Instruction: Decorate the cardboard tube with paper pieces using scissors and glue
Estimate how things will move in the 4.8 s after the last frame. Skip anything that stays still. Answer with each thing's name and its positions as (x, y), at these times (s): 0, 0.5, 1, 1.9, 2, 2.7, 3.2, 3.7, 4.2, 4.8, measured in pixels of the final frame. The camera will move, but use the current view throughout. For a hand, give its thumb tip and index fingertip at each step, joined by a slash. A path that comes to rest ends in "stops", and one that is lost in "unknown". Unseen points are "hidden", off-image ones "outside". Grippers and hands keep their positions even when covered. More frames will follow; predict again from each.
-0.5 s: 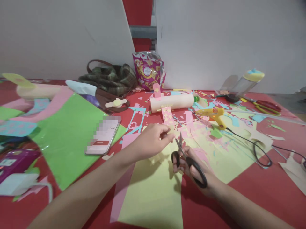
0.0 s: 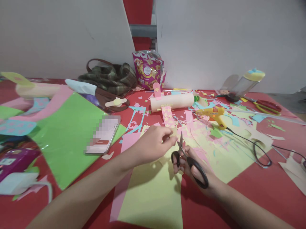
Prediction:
left hand: (176, 137)/(172, 147) (176, 138)/(172, 147) (175, 139)/(168, 147) (173, 139)/(163, 146) (174, 139)/(162, 145) (177, 138)/(170, 147) (178, 138)/(174, 148) (178, 138)/(172, 149) (179, 138)/(168, 146) (179, 139)/(171, 150)
right hand: (193, 168)/(183, 158) (193, 169)/(184, 159) (193, 169)/(184, 160) (190, 167)/(183, 160) (190, 167)/(183, 161) (192, 165)/(185, 160) (192, 165)/(186, 160) (195, 164)/(186, 159) (192, 163)/(186, 159) (188, 164)/(184, 159)

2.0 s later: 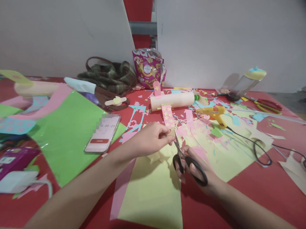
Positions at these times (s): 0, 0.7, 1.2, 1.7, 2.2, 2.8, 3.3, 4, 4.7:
black-handled scissors: (183, 156) (184, 155) (184, 155) (185, 154) (186, 154) (185, 155) (184, 155) (184, 154) (195, 147)
small yellow paper piece: (174, 134) (175, 133) (176, 133) (178, 137) (179, 136) (179, 138) (179, 139) (179, 139) (184, 152)
left hand: (174, 138)/(162, 144) (177, 137)/(170, 146) (178, 137)/(174, 147) (178, 137)/(172, 147) (179, 137)/(168, 145) (179, 138)/(171, 149) (180, 139)/(172, 150) (180, 138)/(172, 149) (184, 155)/(175, 163)
right hand: (190, 166)/(183, 159) (192, 164)/(185, 159) (192, 164)/(186, 159) (195, 163)/(186, 158) (193, 162)/(186, 158) (189, 163)/(184, 158) (188, 162)/(185, 160) (185, 157)/(189, 157) (184, 156)/(194, 148)

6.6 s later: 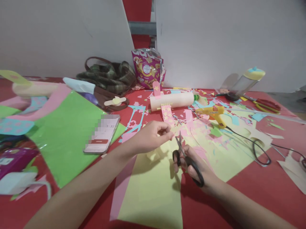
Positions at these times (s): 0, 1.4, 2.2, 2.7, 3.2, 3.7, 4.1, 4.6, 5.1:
small yellow paper piece: (174, 132) (173, 139) (171, 138) (170, 138) (174, 137) (174, 137) (178, 137) stops
left hand: (174, 134)/(166, 140) (173, 141)/(166, 148) (171, 141)/(165, 148) (172, 141)/(165, 148) (176, 139)/(166, 147) (176, 139)/(164, 147) (178, 136)/(177, 145) (180, 137)/(178, 148) (181, 138)/(176, 147)
right hand: (191, 171)/(184, 160) (188, 171)/(183, 163) (187, 169)/(183, 163) (186, 166)/(183, 162) (191, 166)/(184, 161) (189, 163)/(184, 161) (194, 161)/(185, 160) (193, 159)/(184, 158) (192, 158)/(184, 159)

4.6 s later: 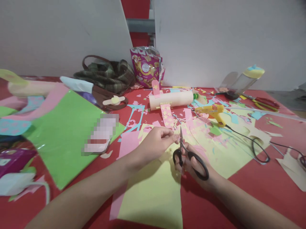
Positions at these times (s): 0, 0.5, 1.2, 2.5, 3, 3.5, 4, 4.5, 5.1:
black-handled scissors: (185, 152) (184, 152) (184, 153) (183, 153) (183, 153) (182, 153) (191, 147) (190, 149) (194, 146)
small yellow paper piece: (178, 136) (178, 137) (179, 138) (180, 138) (180, 139) (175, 137) (179, 153) (181, 161) (180, 153)
left hand: (180, 136)/(178, 147) (180, 136)/(176, 146) (179, 137)/(179, 146) (180, 138)/(179, 148) (181, 138)/(178, 147) (175, 137)/(170, 146) (179, 153)/(171, 161) (180, 163)/(173, 170) (179, 144)/(174, 155)
right hand: (192, 158)/(184, 157) (191, 157)/(184, 158) (186, 159)/(183, 158) (184, 158)/(184, 158) (184, 157)/(186, 159) (183, 160)/(188, 160) (185, 154)/(190, 150) (178, 162)/(188, 153) (182, 155)/(192, 149)

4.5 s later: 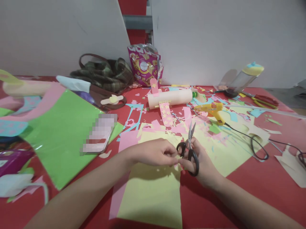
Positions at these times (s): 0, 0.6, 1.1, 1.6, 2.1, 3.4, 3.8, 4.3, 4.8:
black-handled scissors: (189, 148) (193, 144) (195, 144) (183, 152) (181, 155) stops
small yellow paper piece: (180, 160) (179, 152) (182, 149) (171, 128) (173, 134) (173, 134) (173, 133) (171, 134) (170, 134)
left hand: (179, 162)/(172, 169) (178, 142)/(173, 153) (181, 149)/(177, 158) (171, 128)/(167, 138) (172, 136)/(167, 144) (172, 136)/(168, 144) (172, 136)/(166, 144) (170, 136)/(165, 144) (171, 136)/(163, 144)
right hand: (177, 161)/(187, 151) (181, 154)/(191, 147) (183, 151)/(192, 145) (187, 164)/(184, 156) (187, 169)/(183, 160) (186, 164)/(184, 160) (185, 165)/(184, 161) (183, 164)/(183, 161) (182, 164)/(182, 160)

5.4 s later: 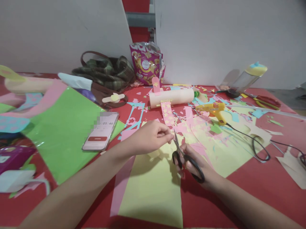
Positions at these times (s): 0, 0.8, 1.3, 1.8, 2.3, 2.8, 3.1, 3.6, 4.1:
left hand: (174, 137)/(166, 145) (175, 136)/(165, 144) (177, 135)/(174, 145) (179, 135)/(174, 146) (180, 137)/(177, 146) (180, 136)/(178, 148) (180, 136)/(177, 147) (180, 135)/(177, 147) (179, 134)/(177, 145)
right hand: (187, 163)/(184, 160) (185, 162)/(184, 159) (188, 162)/(185, 159) (189, 159)/(186, 158) (191, 159)/(186, 158) (188, 159)/(185, 159) (187, 159)/(185, 160) (186, 159)/(186, 160) (184, 156)/(187, 159)

